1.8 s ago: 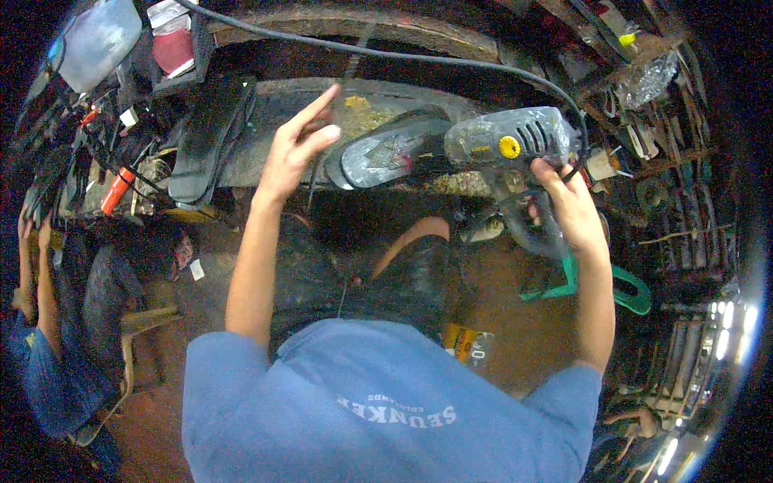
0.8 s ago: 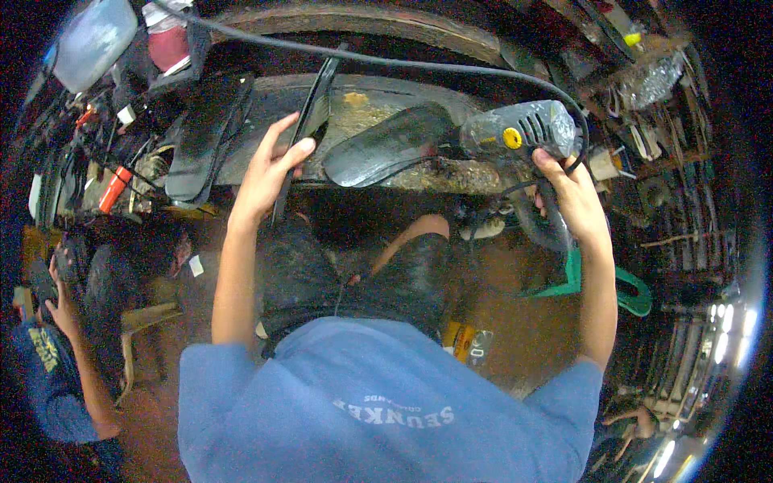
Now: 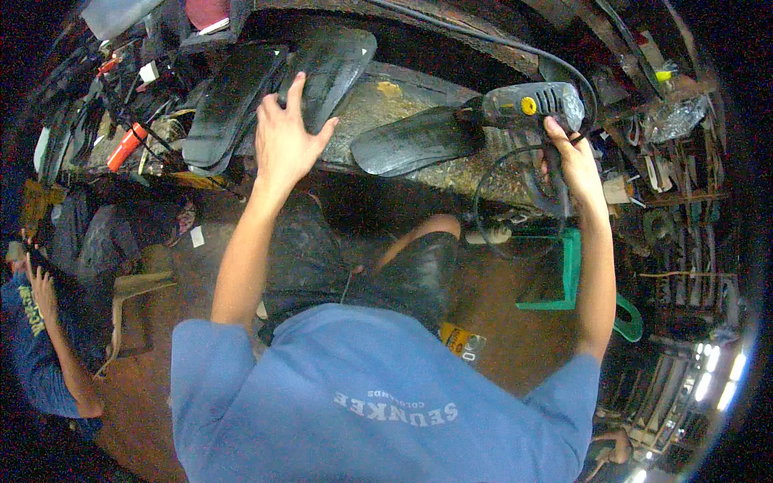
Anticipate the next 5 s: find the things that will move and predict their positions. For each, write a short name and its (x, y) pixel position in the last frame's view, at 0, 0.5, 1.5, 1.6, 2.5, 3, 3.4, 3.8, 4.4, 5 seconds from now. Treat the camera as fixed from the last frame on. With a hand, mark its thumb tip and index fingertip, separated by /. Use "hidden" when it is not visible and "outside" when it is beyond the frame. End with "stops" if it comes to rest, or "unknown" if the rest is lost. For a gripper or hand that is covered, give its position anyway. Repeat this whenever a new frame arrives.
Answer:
grey heat gun with yellow dial: (529, 105) (490, 106) (478, 117) (476, 114) (564, 143) (552, 127) (543, 105) (508, 110) (498, 137) (542, 136)
glossy black rubber sole: (324, 82) (314, 109) stops
glossy black rubber sole: (414, 140) (414, 140) (414, 140) (414, 140) (434, 128) (358, 142) (337, 164) (335, 162) (333, 158) (403, 105)
left hand: (336, 125)/(299, 74) (427, 303)/(402, 291) (316, 312)/(329, 328) (312, 276)/(327, 287) (427, 149)/(405, 88) (341, 146)/(355, 126) (313, 190)/(334, 162) (312, 191)/(327, 156) (317, 173)/(324, 141) (400, 117)/(397, 89)
right hand: (546, 119)/(543, 138) (521, 129)/(510, 125) (505, 136)/(500, 148) (502, 136)/(497, 143) (578, 161)/(571, 173) (564, 142)/(560, 158) (554, 118)/(549, 136) (531, 132)/(523, 145) (528, 174)/(517, 170) (559, 161)/(554, 171)

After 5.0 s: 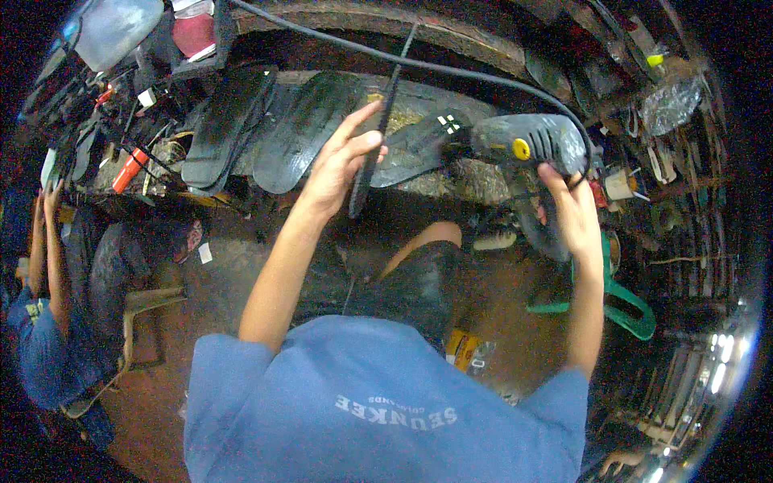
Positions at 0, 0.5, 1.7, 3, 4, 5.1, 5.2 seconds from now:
grey heat gun with yellow dial: (525, 142) (586, 215) (587, 231) (584, 240) (586, 253) (604, 216) (606, 213)
glossy black rubber sole: (304, 128) (304, 128) (392, 109) (260, 124) stops
glossy black rubber sole: (382, 123) (422, 151) hidden hidden hidden hidden hidden
glossy black rubber sole: hidden hidden hidden (577, 95) hidden (469, 132) (461, 143)
left hand: (378, 136)/(377, 107) (396, 147)/(373, 91) (381, 155)/(368, 89) (549, 52)/(526, 27) (576, 80)/(560, 54) (430, 160)/(436, 113) (434, 161)/(443, 117)
right hand: (544, 167)/(541, 178) (597, 254)/(587, 255) (595, 268)/(574, 270) (575, 265)/(574, 262) (577, 276)/(575, 273) (606, 243)/(594, 244) (613, 246)/(598, 248)

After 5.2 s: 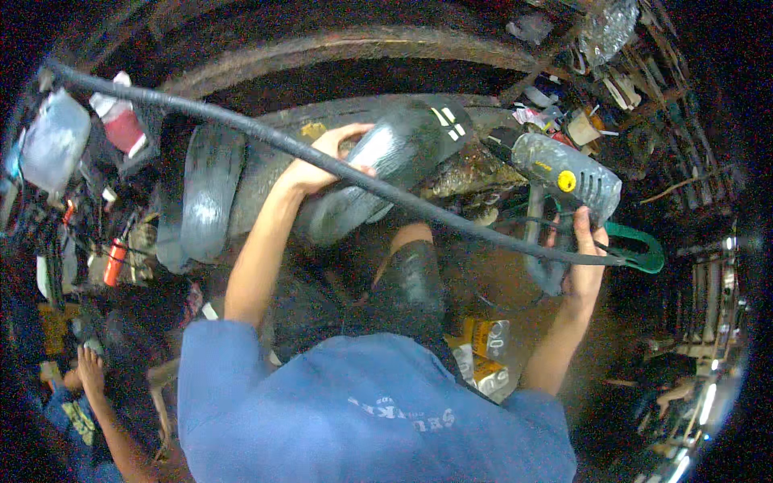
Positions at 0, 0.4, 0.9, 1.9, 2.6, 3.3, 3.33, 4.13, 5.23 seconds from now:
grey heat gun with yellow dial: (565, 173) (514, 169) (492, 141) (421, 101) (318, 148) (421, 135) (427, 134) (478, 117) (493, 104)
glossy black rubber sole: (396, 151) (374, 165) (358, 176) (358, 176) (358, 176) (358, 176) (358, 176) (386, 163) (274, 214)
left hand: (374, 178)/(372, 130) (323, 175)/(310, 157) (285, 263)/(276, 253) (295, 264)/(264, 268) (288, 262)/(267, 251) (352, 211)/(315, 143) (355, 210)/(318, 141) (370, 198)/(341, 130) (247, 241)/(278, 209)
right hand: (581, 206)/(568, 212) (547, 196)/(537, 211) (517, 156)/(523, 174) (454, 106)/(464, 120) (345, 161)/(356, 149) (454, 163)/(461, 149) (458, 158)/(466, 147) (506, 144)/(503, 138) (516, 109)/(521, 128)

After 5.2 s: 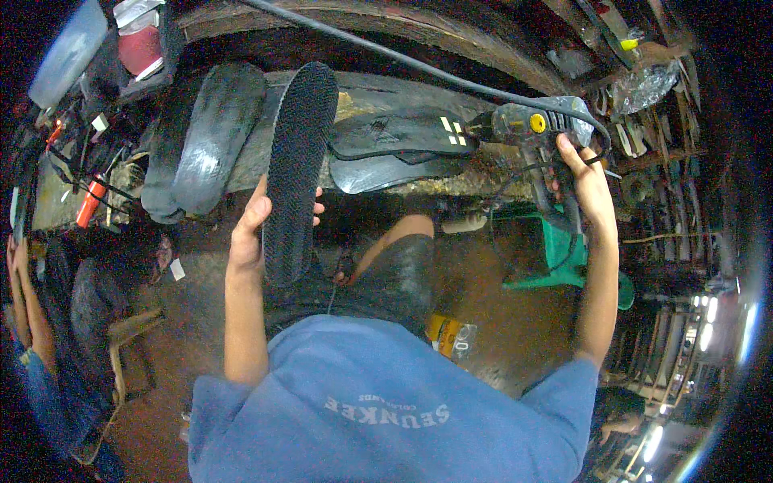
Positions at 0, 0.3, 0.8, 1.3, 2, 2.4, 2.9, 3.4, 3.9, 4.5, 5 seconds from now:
grey heat gun with yellow dial: (537, 122) (524, 109) (462, 97) (404, 101) (514, 120) (492, 113) (429, 101) (480, 113) (568, 180) (534, 167) (529, 142)
glossy black rubber sole: (297, 173) (290, 183) (287, 204) (270, 199) (291, 188) (284, 190) (272, 193) (307, 135) (408, 130) (339, 119) (294, 143)
black sandal footbed with white marks: (401, 134) (401, 134) (401, 134) (401, 134) (401, 134) (401, 134) (401, 134) (401, 134) (414, 153) (353, 127) (318, 135)
left hand: (264, 196)/(298, 168) (266, 215)/(288, 176) (269, 233)/(283, 189) (254, 225)/(268, 186) (273, 211)/(287, 176) (267, 213)/(281, 179) (257, 218)/(269, 180) (305, 177)/(300, 128) (391, 164)/(408, 118) (335, 159)/(319, 110) (301, 197)/(273, 150)
right hand: (559, 132)/(555, 150) (545, 120)/(545, 141) (494, 105)/(494, 119) (434, 110)/(445, 117) (541, 136)/(537, 143) (523, 128)/(520, 137) (461, 111)/(463, 117) (520, 135)/(512, 137) (583, 213)/(579, 208) (549, 186)/(546, 195) (545, 161)/(542, 177)

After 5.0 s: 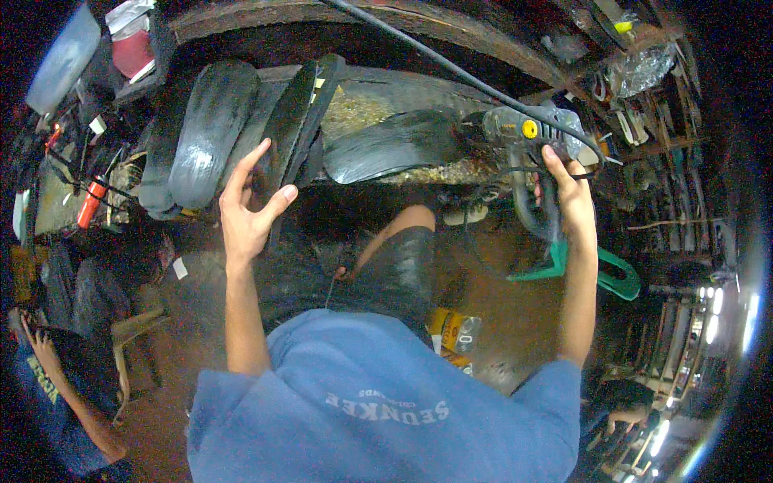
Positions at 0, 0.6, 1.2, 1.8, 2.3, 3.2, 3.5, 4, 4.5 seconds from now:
grey heat gun with yellow dial: (529, 128) (452, 117) (424, 141) (525, 146) (487, 130) (555, 171) (564, 174) (536, 150) (529, 124)
glossy black rubber sole: (285, 135) (268, 145) (271, 138) (283, 132) (290, 133) (414, 131) (411, 122) hidden hidden
black sandal footbed with white marks: (309, 127) (294, 132) (299, 127) (306, 122) (322, 121) (387, 134) (402, 138) (341, 86) (277, 127)
glossy black rubber sole: (393, 147) (393, 147) (393, 147) (393, 147) (393, 147) (426, 155) (397, 149) (341, 120) (290, 161)
left hand: (295, 189)/(266, 144) (285, 195)/(251, 150) (287, 192)/(255, 146) (299, 184)/(253, 136) (305, 190)/(250, 138) (390, 177)/(406, 110) (401, 147)/(404, 92) (323, 105)/(346, 121) (262, 186)/(292, 175)
right hand: (547, 147)/(543, 164) (481, 133)/(483, 139) (458, 178)/(455, 157) (543, 170)/(538, 171) (514, 162)/(507, 152) (569, 198)/(565, 200) (579, 211)/(573, 209) (552, 178)/(546, 180) (545, 139)/(541, 152)

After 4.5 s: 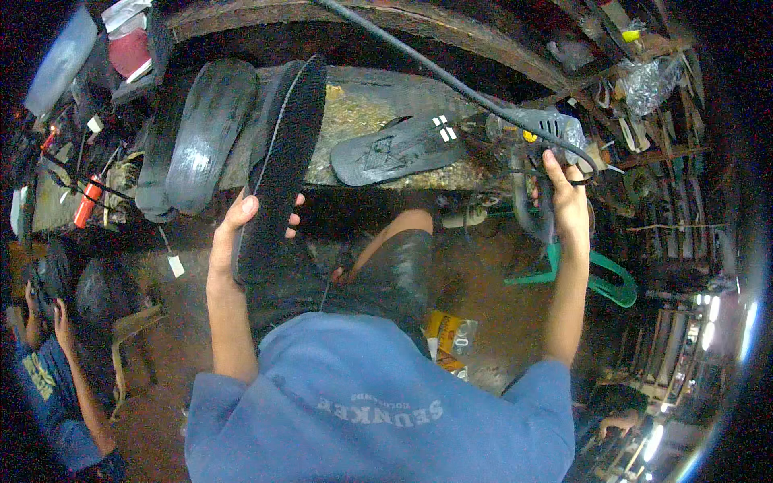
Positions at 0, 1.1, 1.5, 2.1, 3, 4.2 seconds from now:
grey heat gun with yellow dial: (531, 132) (435, 141) (461, 159) (519, 137) (473, 150) (572, 222)
black sandal footbed with white marks: (269, 133) (268, 150) (269, 144) (277, 149) (276, 147) hidden
glossy black rubber sole: (284, 167) (259, 193) (264, 177) (280, 177) (274, 184) hidden
black sandal footbed with white marks: (397, 151) (397, 151) (397, 151) (397, 151) (397, 151) (417, 170)
left hand: (253, 195)/(285, 181) (260, 203)/(272, 170) (261, 192)/(275, 164) (266, 196)/(280, 170) (269, 198)/(281, 167) (382, 185)/(410, 135)
right hand: (547, 149)/(542, 161) (467, 173)/(463, 165) (487, 198)/(485, 188) (531, 164)/(531, 163) (500, 187)/(495, 185) (577, 259)/(571, 254)

